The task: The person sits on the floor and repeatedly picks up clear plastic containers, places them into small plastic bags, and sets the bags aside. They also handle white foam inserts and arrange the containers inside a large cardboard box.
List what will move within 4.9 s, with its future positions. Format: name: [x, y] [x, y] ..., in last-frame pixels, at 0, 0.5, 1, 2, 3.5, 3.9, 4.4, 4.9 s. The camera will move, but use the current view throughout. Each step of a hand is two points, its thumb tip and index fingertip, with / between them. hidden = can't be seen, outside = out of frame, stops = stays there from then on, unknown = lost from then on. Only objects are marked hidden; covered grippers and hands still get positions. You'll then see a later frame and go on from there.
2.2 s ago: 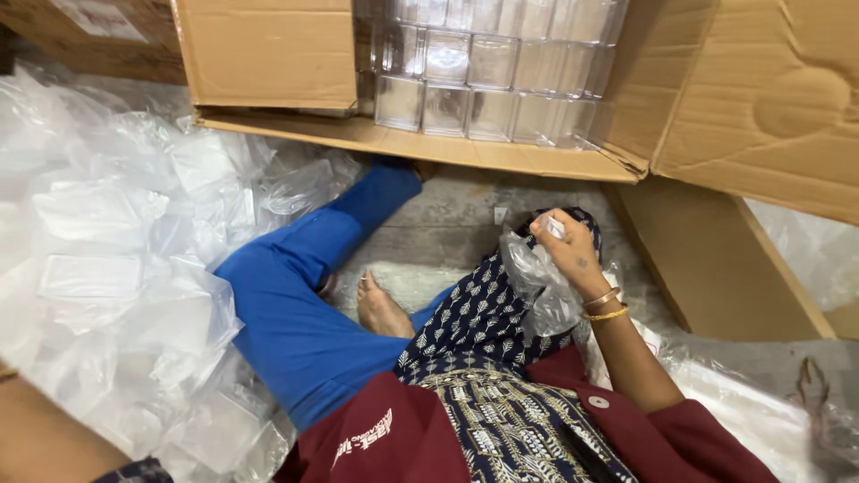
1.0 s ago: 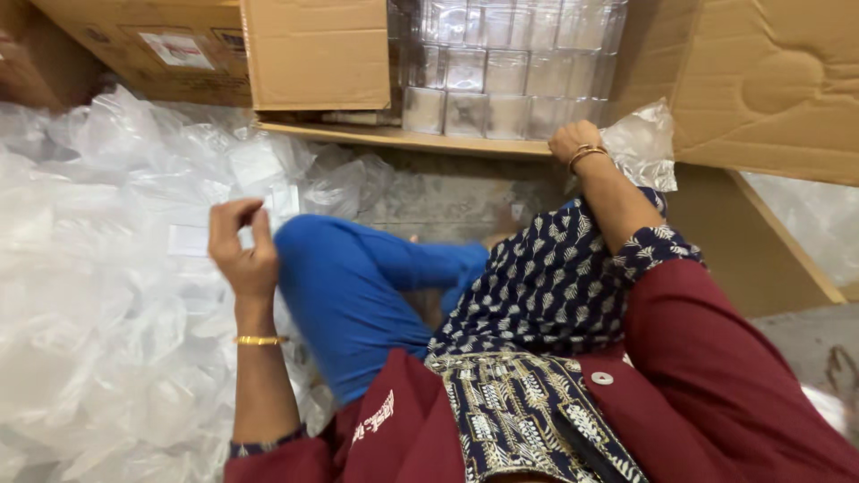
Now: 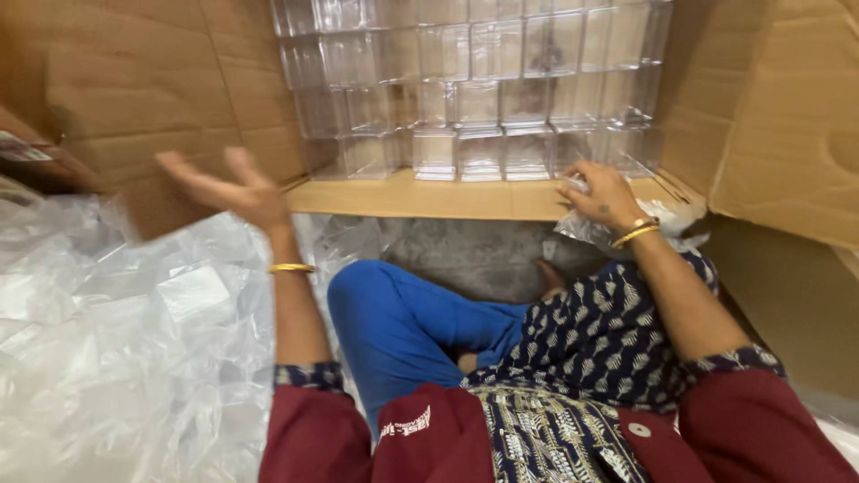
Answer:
large cardboard box: [470, 107] [452, 184] stops
bunch of clear plastic bags: [631, 225] [640, 185] [638, 196] [603, 282] [622, 228] [629, 203] [604, 301] [568, 329]
clear plastic container: hidden hidden hidden [583, 171] [558, 189] [561, 185] [528, 238] [541, 268]
clear plastic container: hidden hidden [433, 147] [455, 238] [484, 234] stops
left hand: [247, 152]/[187, 154] [312, 112]/[288, 110] [389, 135]/[394, 110] [434, 261]/[443, 208] [557, 212]/[547, 191] [560, 216]/[556, 183] [516, 275]/[510, 207] [536, 322]/[531, 249]
right hand: [562, 189]/[573, 176] [638, 119]/[662, 107] [633, 152]/[640, 123] [554, 262]/[555, 207] [596, 159]/[597, 152] [609, 142]/[613, 124] [565, 284]/[579, 268] [541, 323]/[576, 234]

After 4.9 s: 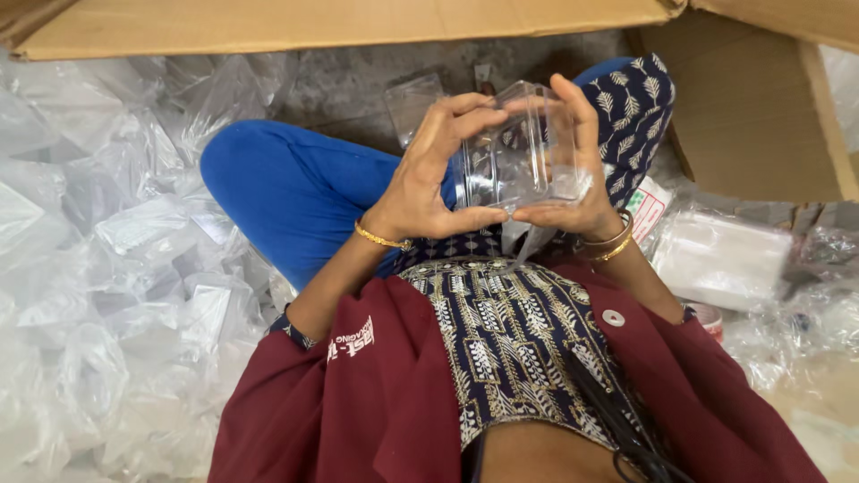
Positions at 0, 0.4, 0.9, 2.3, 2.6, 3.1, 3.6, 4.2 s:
bunch of clear plastic bags: [544, 221] [543, 226] [530, 189] [567, 127] [553, 131] [504, 121] [519, 101] [558, 61]
small clear plastic bag: hidden hidden hidden [500, 160] [502, 173] [454, 176] [472, 149] [501, 168]
clear plastic container: [517, 152] [512, 156] [430, 110] [424, 100] [424, 100] [424, 100] [462, 146] [487, 204]
left hand: [503, 218]/[495, 116] [494, 227]/[500, 130] [431, 152]/[429, 87] [499, 125]/[491, 119] [502, 161]/[495, 156] [405, 133]/[391, 123] [420, 107]/[419, 102] [479, 147]/[497, 121]
right hand: [509, 217]/[555, 81] [502, 232]/[549, 89] [515, 145]/[540, 87] [524, 116]/[561, 104] [528, 115]/[521, 130] [487, 128]/[493, 128] [503, 92]/[497, 85] [530, 58]/[522, 72]

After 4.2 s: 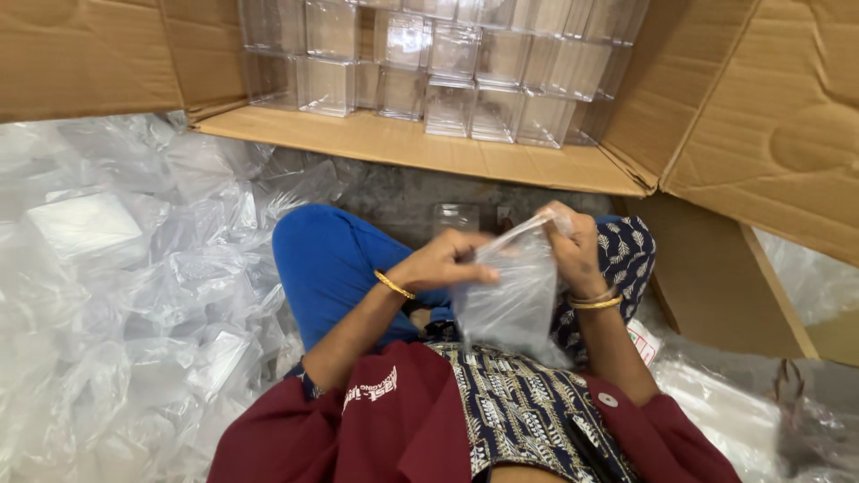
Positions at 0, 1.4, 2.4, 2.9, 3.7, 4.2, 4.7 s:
bunch of clear plastic bags: [561, 221] [509, 254] [537, 218] [511, 230] [544, 211] [562, 195] [545, 203]
small clear plastic bag: hidden hidden [495, 276] [470, 272] [497, 255] [527, 264] [208, 126]
clear plastic container: [456, 219] [456, 219] [456, 219] [456, 219] [493, 238] [502, 278] [210, 129]
left hand: [495, 273]/[511, 256] [458, 215]/[453, 188] [505, 223]/[504, 232] [441, 218]/[434, 204] [466, 202]/[465, 203] [501, 204]/[517, 214] [138, 169]/[133, 142]
right hand: [540, 215]/[532, 225] [521, 203]/[521, 207] [548, 197]/[534, 209] [504, 229]/[508, 232] [535, 207]/[526, 200] [551, 188]/[543, 199] [567, 192]/[573, 155]

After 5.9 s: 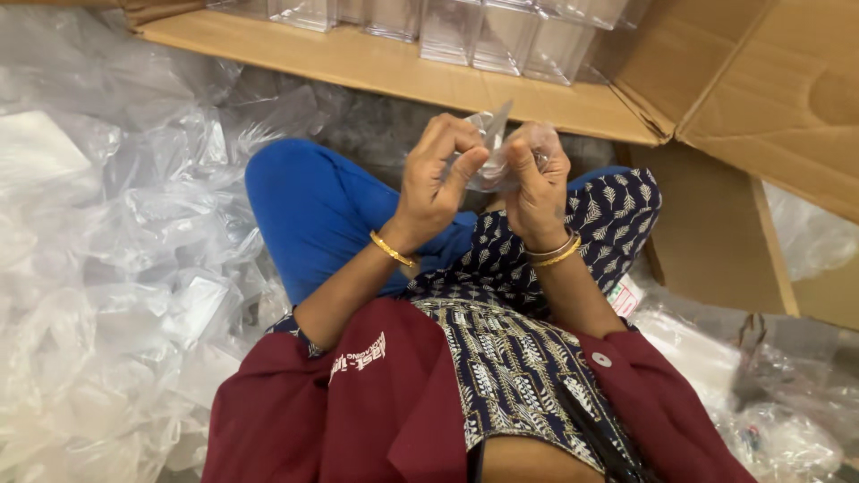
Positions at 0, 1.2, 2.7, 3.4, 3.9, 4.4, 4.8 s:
bunch of clear plastic bags: [499, 148] [488, 220] [461, 175] [429, 201] [464, 220] outside [8, 91]
clear plastic container: hidden hidden [464, 158] [420, 177] [478, 239] [15, 52] [27, 87]
left hand: [489, 148]/[481, 147] [505, 201]/[490, 192] [435, 151]/[435, 145] [374, 161]/[374, 162] [423, 196]/[435, 189] outside outside
right hand: [520, 148]/[518, 146] [521, 163]/[516, 180] [457, 170]/[463, 174] [443, 152]/[440, 154] [428, 128]/[429, 132] [472, 127]/[473, 124] [477, 138]/[478, 136]

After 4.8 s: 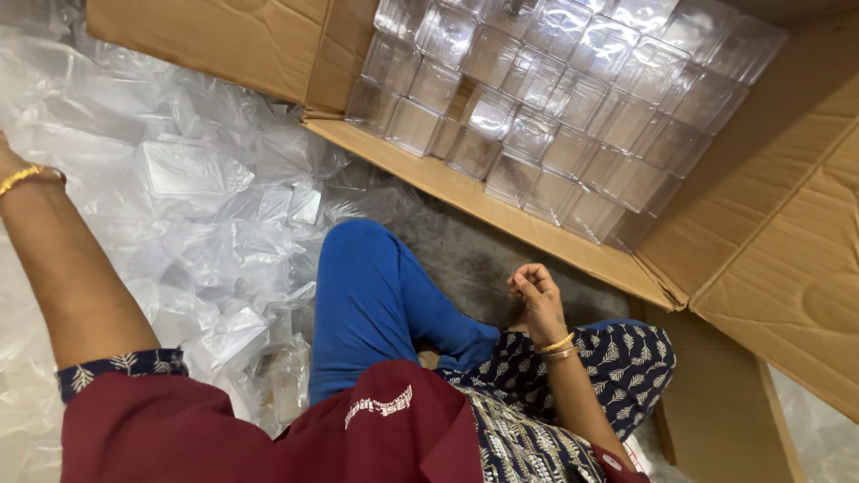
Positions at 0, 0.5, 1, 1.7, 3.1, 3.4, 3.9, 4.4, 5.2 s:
bunch of clear plastic bags: [203, 147] [203, 180] stops
clear plastic container: [214, 148] [203, 180] stops
set of clear plastic containers: [591, 215] [591, 215] [591, 215] [591, 215] [591, 215] [591, 215] [588, 220] [588, 222] [572, 213]
left hand: [64, 114]/[63, 112] [73, 112]/[51, 106] [365, 151]/[360, 140] [455, 191]/[451, 188] [505, 165]/[499, 141] [498, 168]/[495, 141] [497, 183]/[500, 153] [513, 172]/[512, 148] [551, 213]/[539, 163]
right hand: [519, 275]/[520, 274] [527, 282]/[526, 281] [524, 282]/[524, 281] [536, 285]/[537, 283] [581, 181]/[658, 167] [610, 194]/[690, 182] [576, 229]/[620, 201] [582, 230]/[621, 204] [593, 229]/[611, 208]

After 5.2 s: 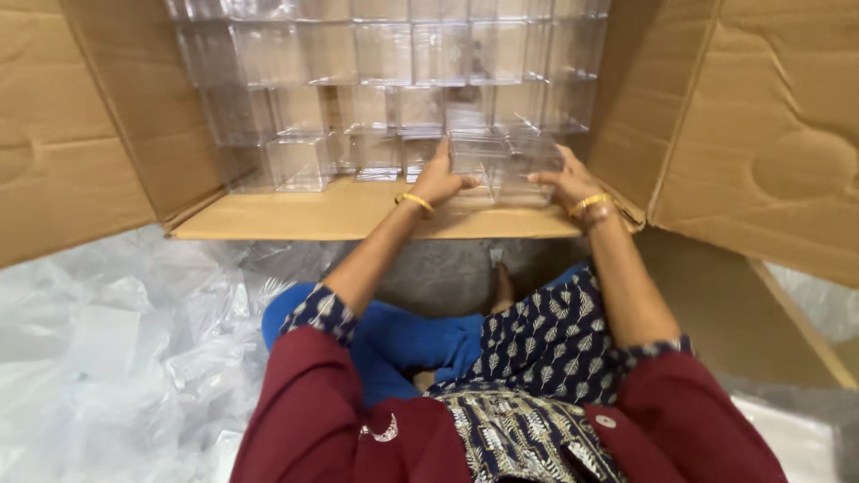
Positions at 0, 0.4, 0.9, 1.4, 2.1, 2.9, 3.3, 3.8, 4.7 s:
set of clear plastic containers: [499, 172] [480, 273] [471, 317] [453, 283] [452, 281] [451, 275] [451, 275] [452, 282] [443, 292]
left hand: [480, 180]/[445, 131] [444, 328]/[388, 257] [444, 331]/[428, 296] [437, 278]/[438, 274] [430, 253]/[427, 251] [416, 233]/[413, 237] [414, 232]/[411, 239] [436, 261]/[429, 256] [421, 242]/[425, 220]
right hand: [528, 177]/[541, 141] [528, 303]/[553, 222] [506, 322]/[512, 286] [476, 280]/[480, 281] [474, 258]/[470, 249] [477, 252]/[481, 236] [475, 252]/[482, 235] [467, 254]/[472, 251] [526, 199]/[519, 181]

